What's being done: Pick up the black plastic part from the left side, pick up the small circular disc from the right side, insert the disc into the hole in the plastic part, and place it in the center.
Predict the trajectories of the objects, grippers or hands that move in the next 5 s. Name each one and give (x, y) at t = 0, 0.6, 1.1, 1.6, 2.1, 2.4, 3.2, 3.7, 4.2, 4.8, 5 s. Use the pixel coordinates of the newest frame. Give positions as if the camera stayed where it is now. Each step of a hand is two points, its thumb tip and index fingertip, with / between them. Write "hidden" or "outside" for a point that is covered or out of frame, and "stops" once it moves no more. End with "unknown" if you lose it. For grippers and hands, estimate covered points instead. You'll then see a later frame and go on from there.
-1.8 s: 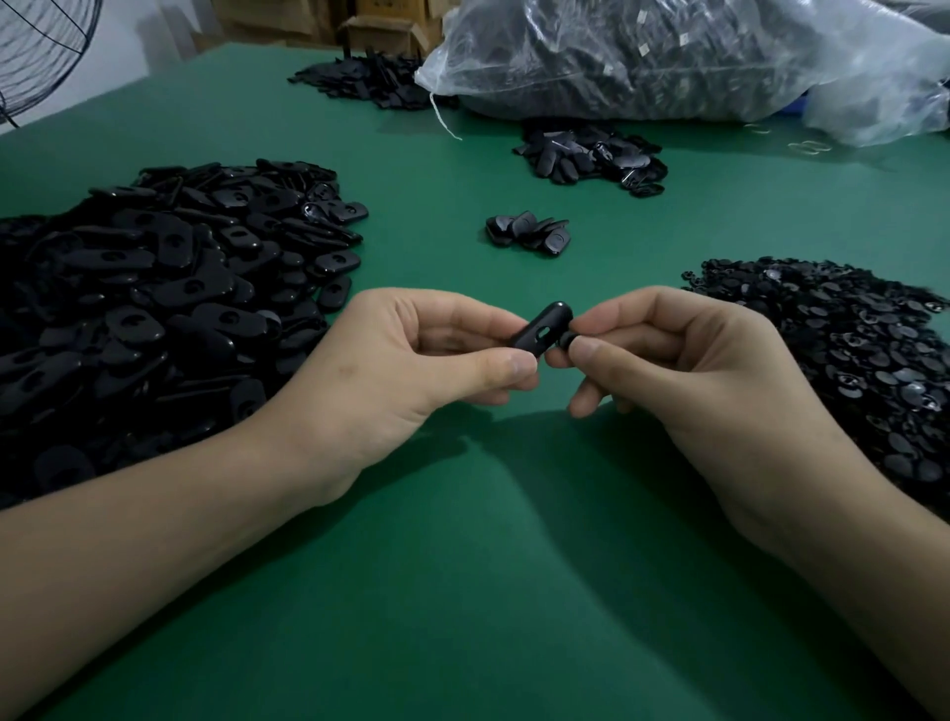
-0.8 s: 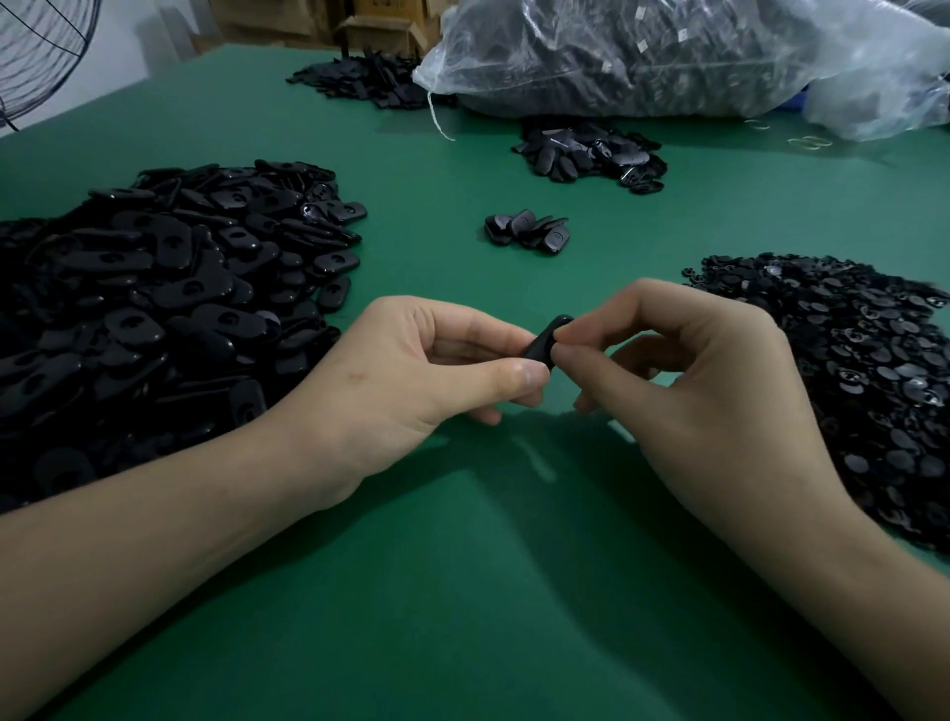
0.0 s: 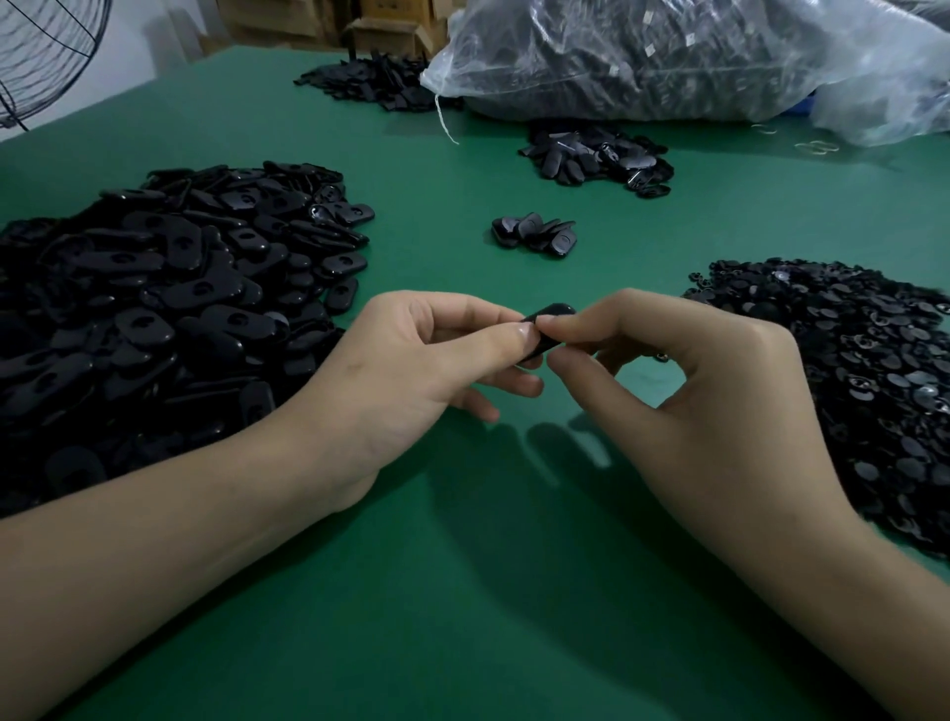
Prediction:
black oval plastic part: (545, 327) (559, 331) (557, 340) (564, 353) (559, 352) (550, 347) (540, 204) hidden hidden hidden hidden
black oval plastic part: hidden hidden hidden hidden hidden hidden hidden hidden hidden (509, 271) (539, 359)
left hand: (527, 335)/(538, 345) (544, 351)/(555, 351) (528, 342)/(550, 328) unknown
right hand: (562, 356)/(553, 343) (566, 367)/(559, 354) (571, 379)/(543, 352) (573, 393)/(567, 357) (556, 392)/(571, 370) (566, 356)/(576, 377) (569, 343)/(562, 323) (577, 350)/(563, 327) (624, 322)/(623, 305) (675, 343)/(687, 347) (670, 345)/(680, 348)

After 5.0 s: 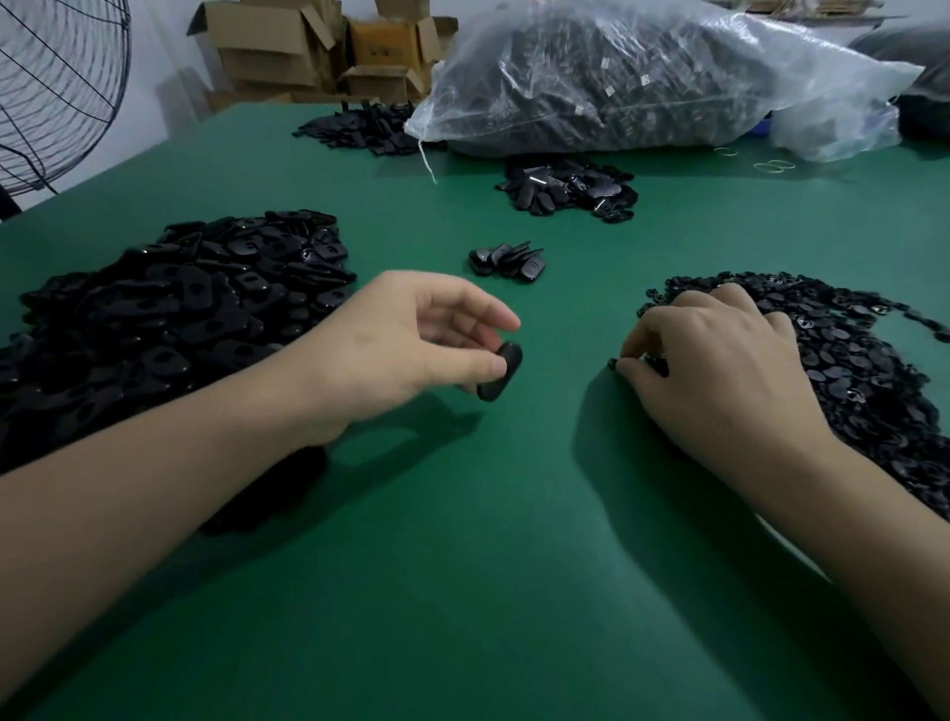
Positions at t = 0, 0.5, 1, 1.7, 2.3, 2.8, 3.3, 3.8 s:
black oval plastic part: (500, 372) (486, 416) (493, 380) (499, 357) stops
small black disc: hidden hidden (535, 362) (522, 356) (511, 367) (508, 372) hidden hidden
left hand: (498, 375)/(512, 335) (492, 438)/(519, 383) (504, 411)/(501, 355) (495, 395)/(502, 342) (498, 399)/(497, 374) (503, 403)/(504, 383) (498, 392)/(507, 383) (482, 369)/(502, 379)
right hand: (621, 355)/(631, 357) (552, 360)/(564, 361) (538, 376)/(535, 349) (542, 374)/(521, 351) (525, 387)/(516, 374) (512, 384)/(514, 383) (521, 362)/(520, 367) (518, 363)/(514, 364)

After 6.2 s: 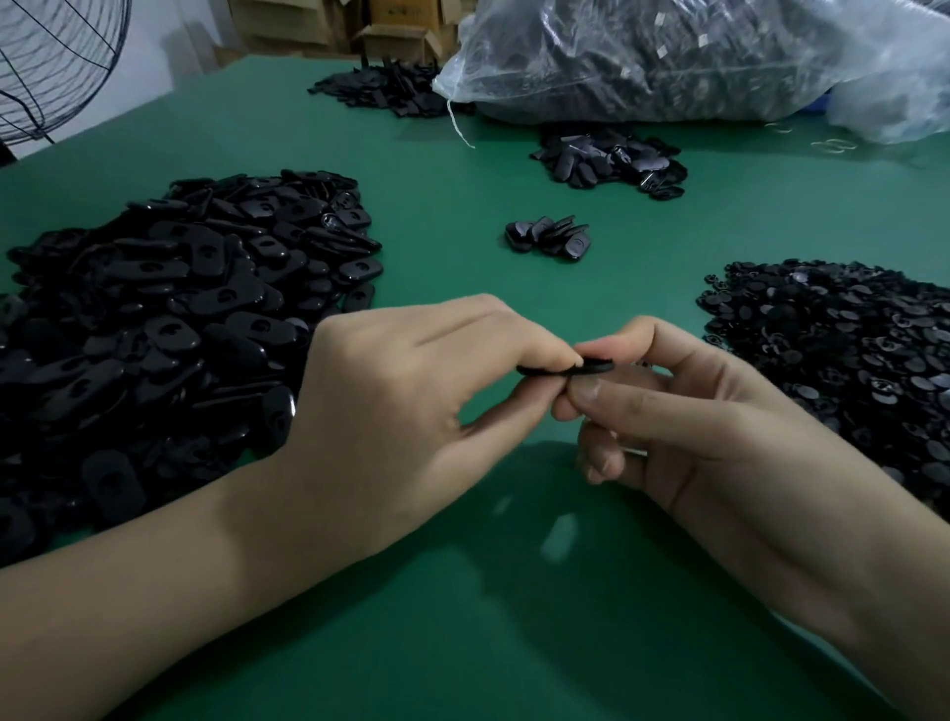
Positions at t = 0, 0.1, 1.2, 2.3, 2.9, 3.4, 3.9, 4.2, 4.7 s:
black oval plastic part: (568, 367) (566, 354) (550, 258) (592, 241) stops
black oval plastic part: hidden hidden hidden hidden (549, 296) (587, 365) (581, 355) (573, 342) (566, 324)
small black disc: hidden hidden hidden hidden hidden hidden (646, 364) (646, 364) (630, 295)
right hand: (562, 425)/(585, 381) (588, 387)/(588, 376) (603, 352)/(594, 351) (612, 349)/(606, 343) (610, 321)/(599, 362) (608, 343)/(594, 370) (699, 353)/(698, 362) (643, 363)/(643, 350) (645, 288)/(632, 301)

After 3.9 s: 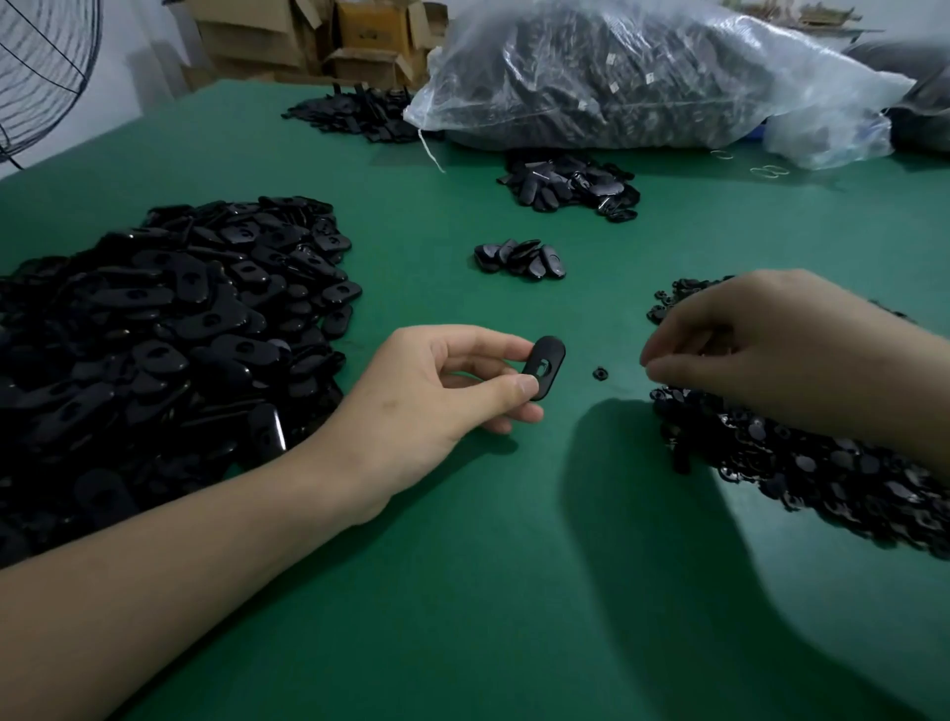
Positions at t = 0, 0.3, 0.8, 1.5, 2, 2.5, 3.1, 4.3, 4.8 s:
black oval plastic part: (542, 367) (534, 356) (528, 340) (519, 334) (516, 342) (545, 333) (552, 337) (550, 355) (551, 358)
small black disc: (600, 373) (600, 373) (582, 313) (574, 321) (564, 336) (562, 340) (560, 341) (558, 355) hidden
left hand: (526, 388)/(533, 361) (523, 377)/(531, 354) (520, 374)/(520, 337) (520, 360)/(515, 352) (497, 331)/(507, 343) (536, 361)/(534, 347) (537, 368)/(544, 349) (542, 389)/(547, 356) (541, 389)/(551, 371)
right hand: (643, 363)/(643, 370) (598, 372)/(598, 361) (596, 307)/(585, 318) (596, 322)/(571, 331) (586, 343)/(558, 348) (583, 353)/(558, 356) (579, 348)/(570, 349) (563, 362)/(567, 373) (567, 368)/(564, 375)

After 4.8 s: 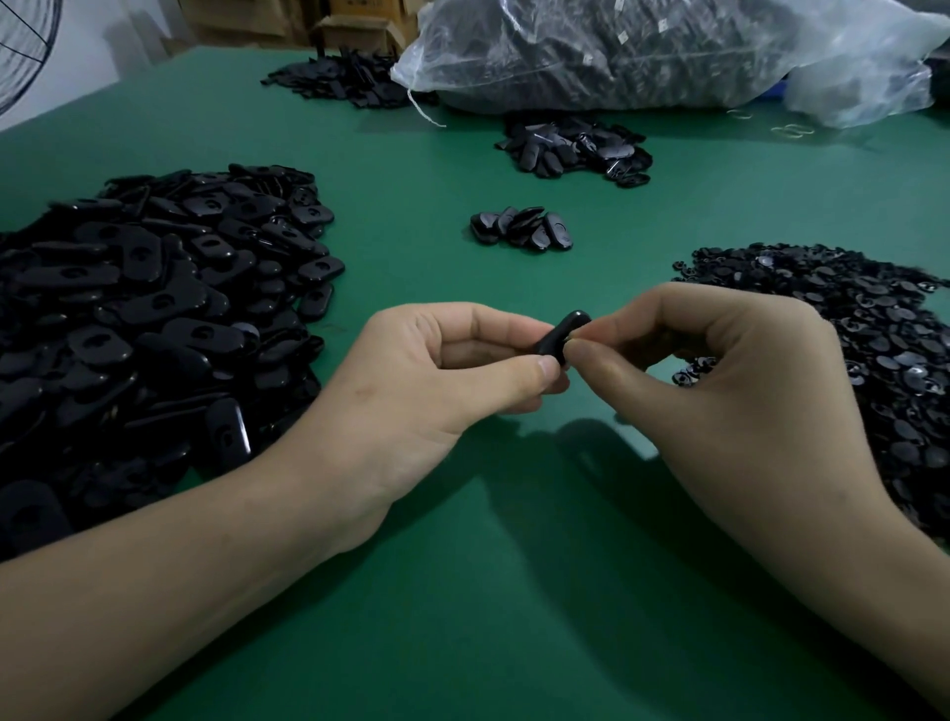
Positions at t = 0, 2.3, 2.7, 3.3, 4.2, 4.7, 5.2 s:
black oval plastic part: (560, 339) (560, 332) (571, 344) (558, 342) (559, 338) (583, 346) (563, 343)
right hand: (580, 350)/(577, 358) (580, 364)/(583, 323) (585, 375)/(598, 334) (578, 379)/(616, 349) (560, 377)/(581, 345) (579, 383)/(589, 338) (584, 379)/(618, 343)

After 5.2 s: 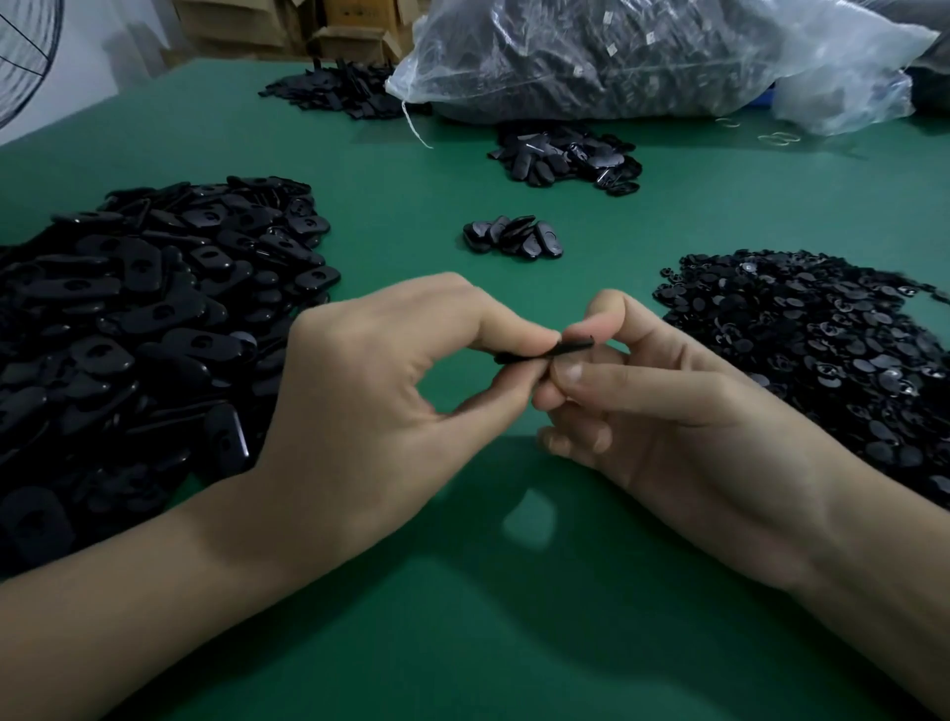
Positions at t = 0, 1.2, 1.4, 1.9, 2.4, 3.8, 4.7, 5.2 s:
black oval plastic part: (546, 349) (518, 206) (513, 214) hidden hidden hidden hidden hidden
black oval plastic part: hidden hidden hidden hidden hidden (507, 360) (479, 350) (489, 380)
left hand: (548, 355)/(546, 344) (542, 219)/(521, 185) (532, 214)/(511, 193) (358, 211)/(330, 197) (316, 227)/(321, 222) (501, 395)/(507, 333) (494, 356)/(513, 337) (529, 365)/(532, 369)
right hand: (565, 384)/(598, 349) (563, 360)/(563, 357) (565, 361)/(564, 360) (564, 362)/(564, 359) (566, 361)/(565, 363) (676, 261)/(686, 254) (558, 319)/(544, 342) (550, 319)/(538, 345)

